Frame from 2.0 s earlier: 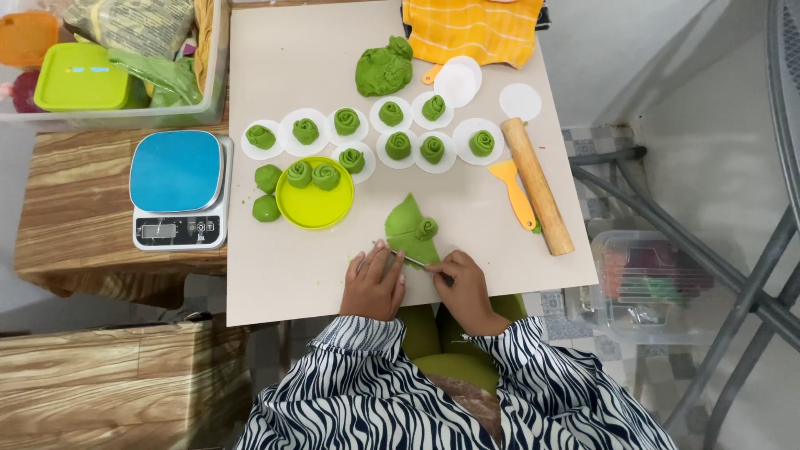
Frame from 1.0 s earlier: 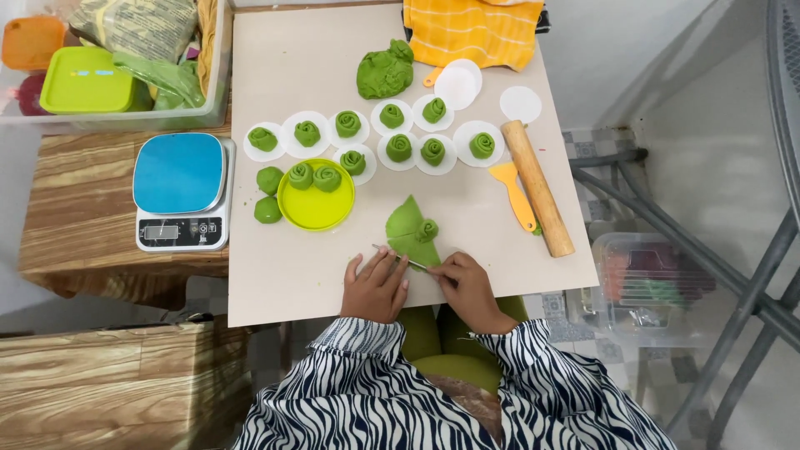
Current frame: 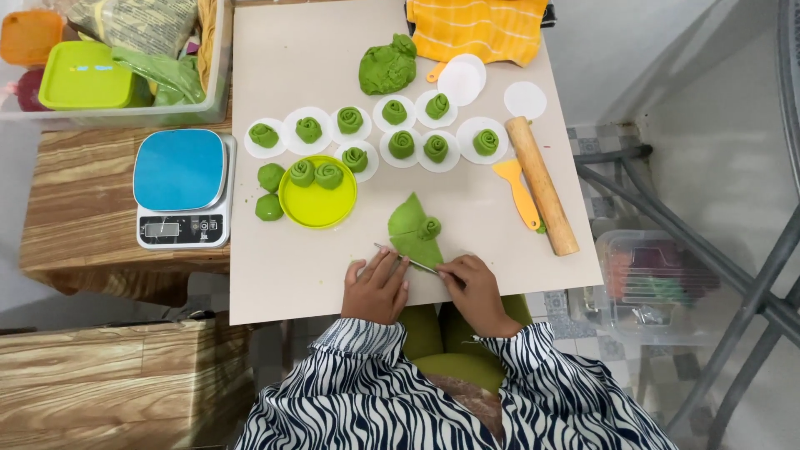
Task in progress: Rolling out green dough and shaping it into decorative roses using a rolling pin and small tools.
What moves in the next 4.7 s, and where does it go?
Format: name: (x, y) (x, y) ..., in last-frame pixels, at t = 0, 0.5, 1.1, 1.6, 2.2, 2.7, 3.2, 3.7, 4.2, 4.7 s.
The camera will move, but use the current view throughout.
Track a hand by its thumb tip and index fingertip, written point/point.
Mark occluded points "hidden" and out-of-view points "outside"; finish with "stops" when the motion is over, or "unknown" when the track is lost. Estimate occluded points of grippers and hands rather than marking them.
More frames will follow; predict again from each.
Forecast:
thin metal stick: (415, 264) (413, 265) (417, 263) (439, 248) (447, 253) (451, 252) (457, 249) (446, 260) stops
left hand: (406, 280)/(409, 258) (406, 283)/(408, 258) (405, 280)/(405, 255) (407, 241)/(410, 221) (416, 216)/(423, 181) (409, 213)/(432, 187) (407, 212)/(435, 191) stops
right hand: (442, 271)/(435, 266) (436, 275)/(434, 273) (442, 276)/(439, 275) (459, 257)/(454, 255) (459, 259)/(454, 254) (467, 257)/(466, 253) (480, 258)/(476, 254) (467, 282)/(464, 272) (467, 285)/(463, 274) (469, 274)/(465, 268)

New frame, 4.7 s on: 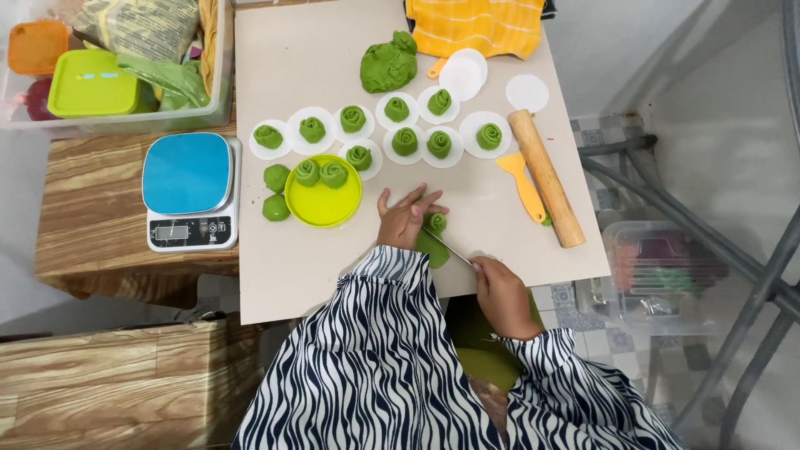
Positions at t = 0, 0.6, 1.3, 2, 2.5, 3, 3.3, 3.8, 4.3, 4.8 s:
thin metal stick: (456, 252) (455, 254) (462, 251) (490, 209) (491, 215) stops
green dough rose with petal sheet: (432, 233) (432, 232) (432, 232) (422, 228) (420, 228) (418, 227) (418, 226) stops
left hand: (414, 204)/(441, 189) (414, 204)/(443, 192) (415, 203)/(445, 195) (366, 231)/(394, 217) (404, 263)/(408, 255) (409, 258)/(403, 245) (416, 259)/(409, 245) (405, 250)/(394, 243) (389, 241)/(391, 239) (383, 240)/(388, 235)
right hand: (475, 266)/(471, 260) (475, 266)/(471, 262) (484, 252)/(477, 255) (501, 226)/(501, 214) (433, 266)/(433, 254) (433, 265)/(430, 259) (429, 264)/(429, 253) (418, 262)/(423, 255) (412, 264)/(420, 250) (404, 257)/(411, 244)

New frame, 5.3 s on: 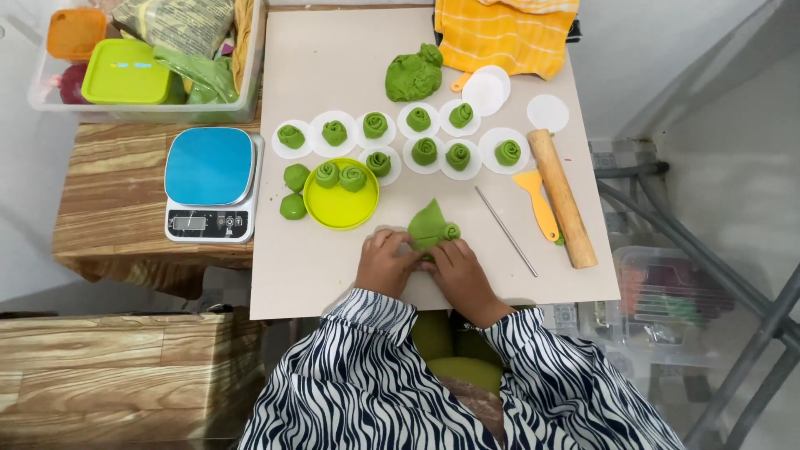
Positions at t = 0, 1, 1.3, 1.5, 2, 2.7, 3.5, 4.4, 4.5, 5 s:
green dough rose with petal sheet: (432, 229) (441, 228) (442, 227) (442, 228) (449, 231) stops
left hand: (423, 258)/(425, 251) (424, 235)/(430, 232) (425, 236)/(436, 226) (428, 241)/(439, 232) (442, 234)/(441, 222) (436, 225)/(445, 220) (440, 219)/(450, 208) (443, 219)/(449, 217) stops
right hand: (418, 262)/(429, 252) (447, 257)/(446, 247) (460, 250)/(455, 238) (467, 249)/(456, 240) (474, 244)/(462, 240) (465, 240)/(463, 230) (464, 230)/(469, 232) (458, 263)/(466, 229) (464, 260)/(472, 226) (457, 251)/(465, 216)

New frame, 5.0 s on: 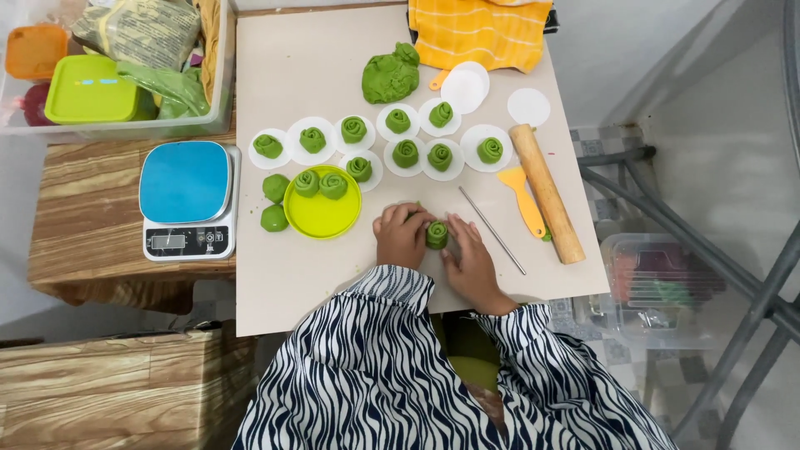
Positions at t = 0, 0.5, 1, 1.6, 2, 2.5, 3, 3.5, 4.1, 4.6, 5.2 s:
left hand: (424, 223)/(432, 221) (431, 246)/(435, 223) (433, 245)/(434, 224) (433, 245)/(433, 225) (398, 220)/(408, 211) (400, 239)/(396, 221) (406, 238)/(394, 222) (402, 235)/(398, 224) (404, 227)/(398, 212) (409, 214)/(411, 200) (420, 209)/(421, 197)
right hand: (442, 252)/(448, 216) (434, 252)/(441, 226) (438, 249)/(445, 218) (439, 248)/(448, 217) (467, 238)/(462, 220) (463, 254)/(449, 235) (465, 247)/(459, 225) (429, 198)/(422, 193) (420, 208)/(416, 197) (429, 209)/(426, 206) (445, 211)/(439, 208)

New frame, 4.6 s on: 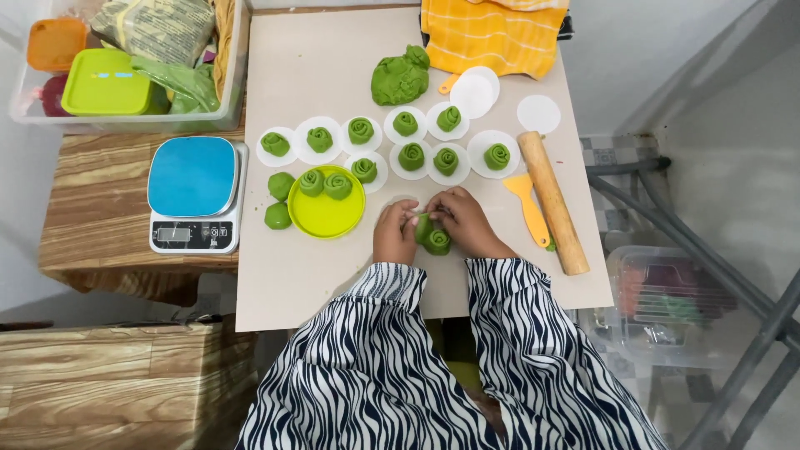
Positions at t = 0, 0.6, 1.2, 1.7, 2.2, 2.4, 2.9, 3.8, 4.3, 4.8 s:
left hand: (413, 218)/(415, 205) (425, 213)/(425, 201) (424, 217)/(427, 210) (422, 234)/(425, 225) (422, 249)/(424, 236) (421, 249)/(422, 240) (425, 246)/(422, 243) (431, 247)/(428, 226) (431, 254)/(431, 226) (428, 245)/(430, 228)
right hand: (433, 214)/(430, 211) (448, 217)/(443, 213) (456, 226)/(445, 220) (456, 240)/(450, 230) (460, 246)/(451, 239) (457, 245)/(451, 237) (456, 242)/(449, 237) (445, 243)/(449, 230) (441, 249)/(445, 227) (440, 249)/(447, 226)

